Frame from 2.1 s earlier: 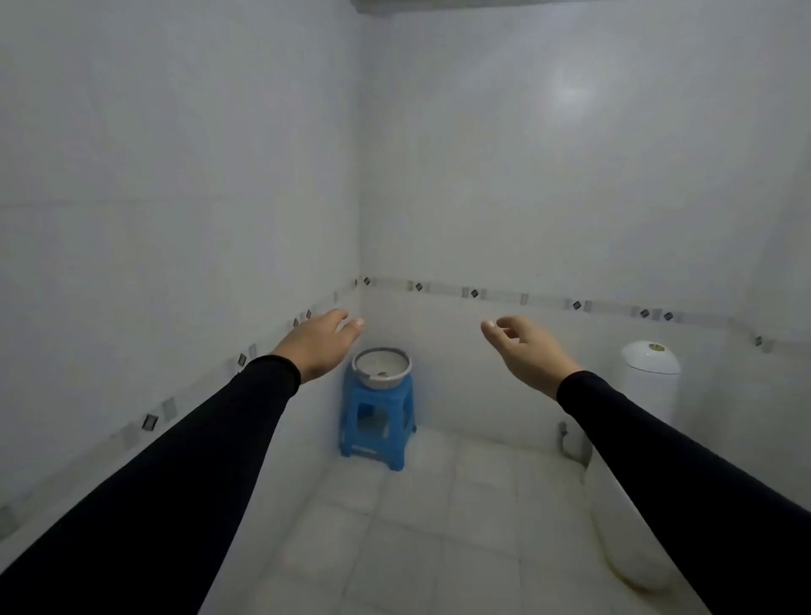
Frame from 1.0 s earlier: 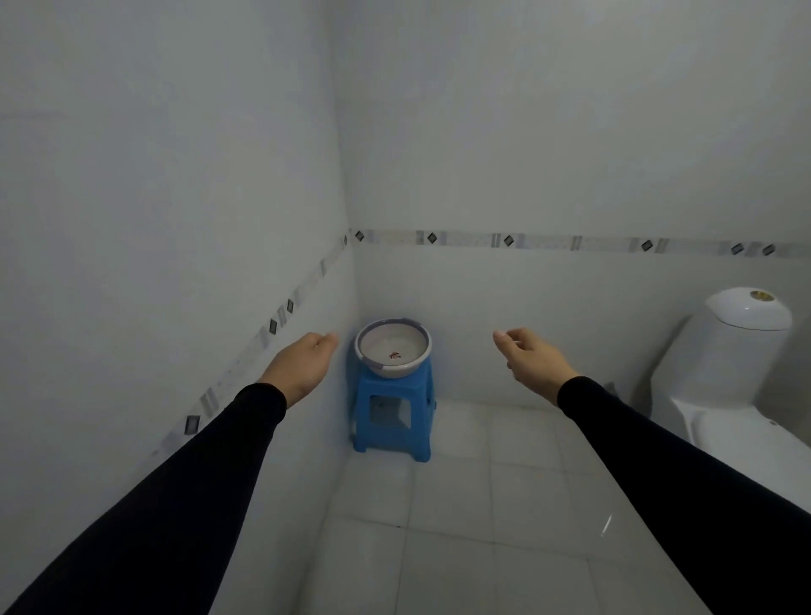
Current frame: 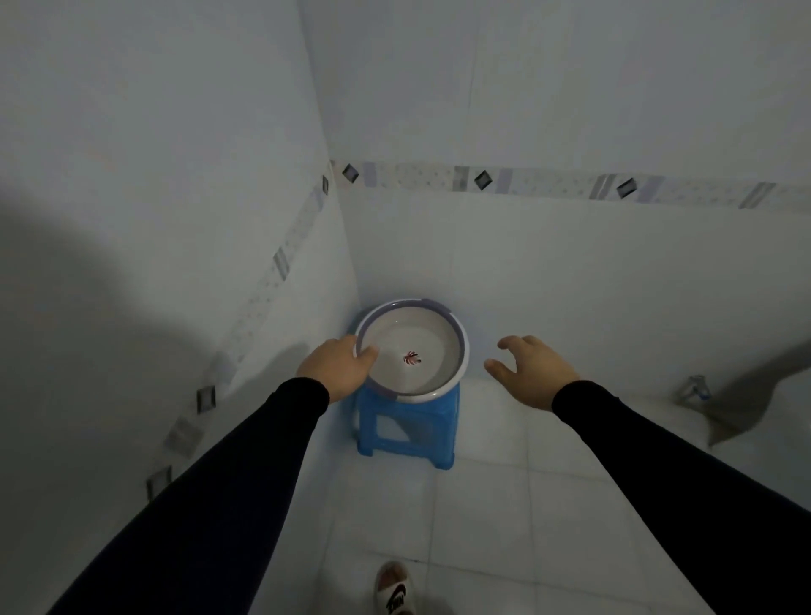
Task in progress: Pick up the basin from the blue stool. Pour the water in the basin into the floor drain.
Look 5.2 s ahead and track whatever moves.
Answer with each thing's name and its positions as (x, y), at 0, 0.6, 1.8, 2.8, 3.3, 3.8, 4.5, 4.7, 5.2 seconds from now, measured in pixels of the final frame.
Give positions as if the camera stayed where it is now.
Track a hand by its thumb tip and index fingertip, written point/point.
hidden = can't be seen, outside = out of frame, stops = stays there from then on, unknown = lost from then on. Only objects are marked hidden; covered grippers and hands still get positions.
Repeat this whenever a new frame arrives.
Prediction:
white basin with purple rim: (412, 350) (412, 350) (412, 353) (453, 302) (563, 314) outside hidden hidden hidden
left hand: (373, 346)/(356, 349) (352, 339)/(348, 358) (365, 372)/(364, 387) (396, 274)/(389, 288) (509, 245)/(494, 266) (778, 345)/(731, 364) unknown
right hand: (488, 360)/(501, 345) (455, 306)/(466, 306) (439, 305)/(442, 317) (519, 283)/(521, 299) (681, 318)/(674, 350) outside unknown

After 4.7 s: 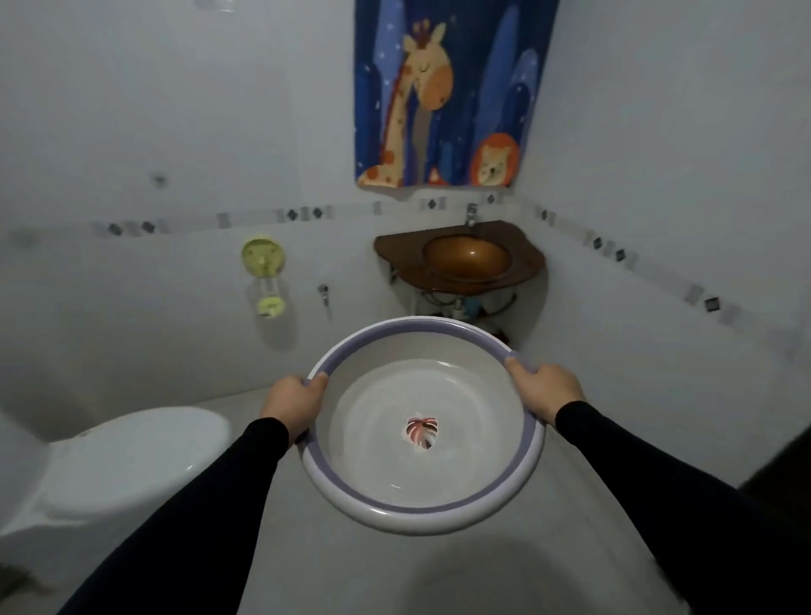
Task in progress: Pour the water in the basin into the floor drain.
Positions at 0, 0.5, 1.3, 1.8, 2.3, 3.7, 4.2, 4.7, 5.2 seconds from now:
white basin with purple rim: (422, 424) (482, 341) (440, 284) (386, 281) (351, 287) (340, 404) (350, 415) stops
left hand: (321, 373)/(318, 404) (406, 302)/(401, 321) (378, 276)/(382, 291) (331, 280)/(335, 294) (306, 300)/(310, 306) (311, 423)/(314, 427) (324, 434)/(327, 438) stops
right hand: (513, 355)/(523, 390) (555, 293)/(560, 323) (467, 240)/(476, 261) (404, 242)/(414, 257) (360, 253)/(371, 266) (347, 374)/(353, 378) (358, 386)/(361, 389) stops

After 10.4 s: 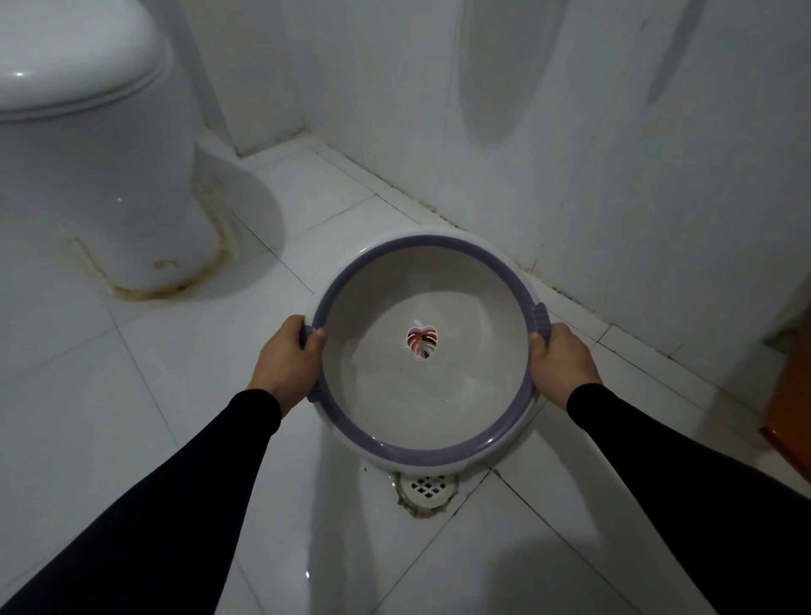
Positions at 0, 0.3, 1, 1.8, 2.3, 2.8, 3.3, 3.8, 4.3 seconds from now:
right hand: (535, 329)/(539, 339) (535, 330)/(539, 341) (538, 335)/(543, 344) (539, 336)/(545, 347) (543, 339)/(548, 348) (544, 341)/(549, 351) (544, 344)/(549, 355) (543, 350)/(550, 358) (548, 357)/(555, 365)

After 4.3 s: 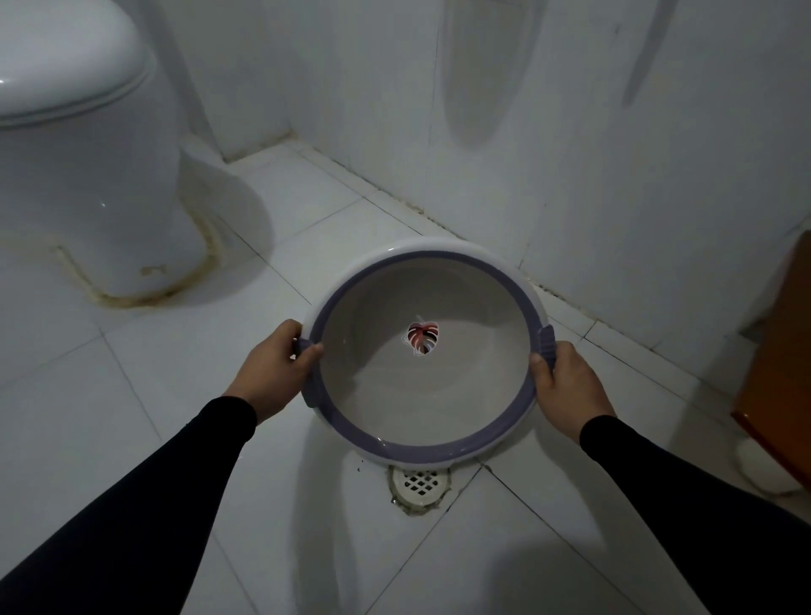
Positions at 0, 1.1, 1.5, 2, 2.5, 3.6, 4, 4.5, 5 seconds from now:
left hand: (320, 340)/(307, 354) (320, 353)/(296, 364) (319, 360)/(293, 366) (318, 369)/(285, 367) (317, 380)/(286, 370) (322, 381)/(279, 371) (326, 378)/(279, 371) (320, 383)/(281, 368) (317, 340)/(297, 350)
right hand: (534, 353)/(541, 361) (535, 369)/(550, 378) (537, 369)/(553, 378) (539, 377)/(560, 389) (543, 382)/(568, 393) (544, 385)/(567, 387) (543, 385)/(567, 385) (543, 385)/(567, 385) (544, 341)/(548, 350)

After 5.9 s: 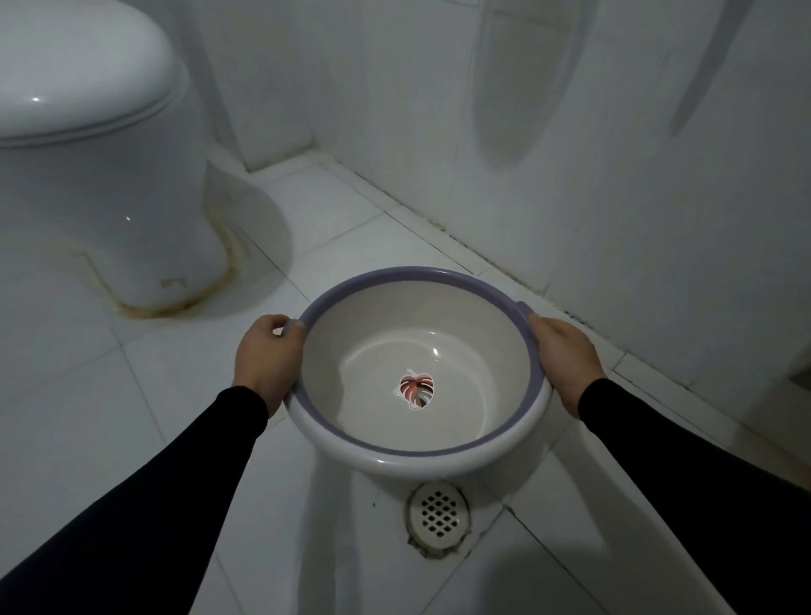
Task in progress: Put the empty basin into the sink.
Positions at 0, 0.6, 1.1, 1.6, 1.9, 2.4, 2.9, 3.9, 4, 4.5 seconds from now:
white basin with purple rim: (417, 372) outside hidden hidden hidden hidden hidden hidden hidden hidden
left hand: (295, 320)/(297, 321) outside unknown
right hand: (528, 308)/(516, 342) outside unknown

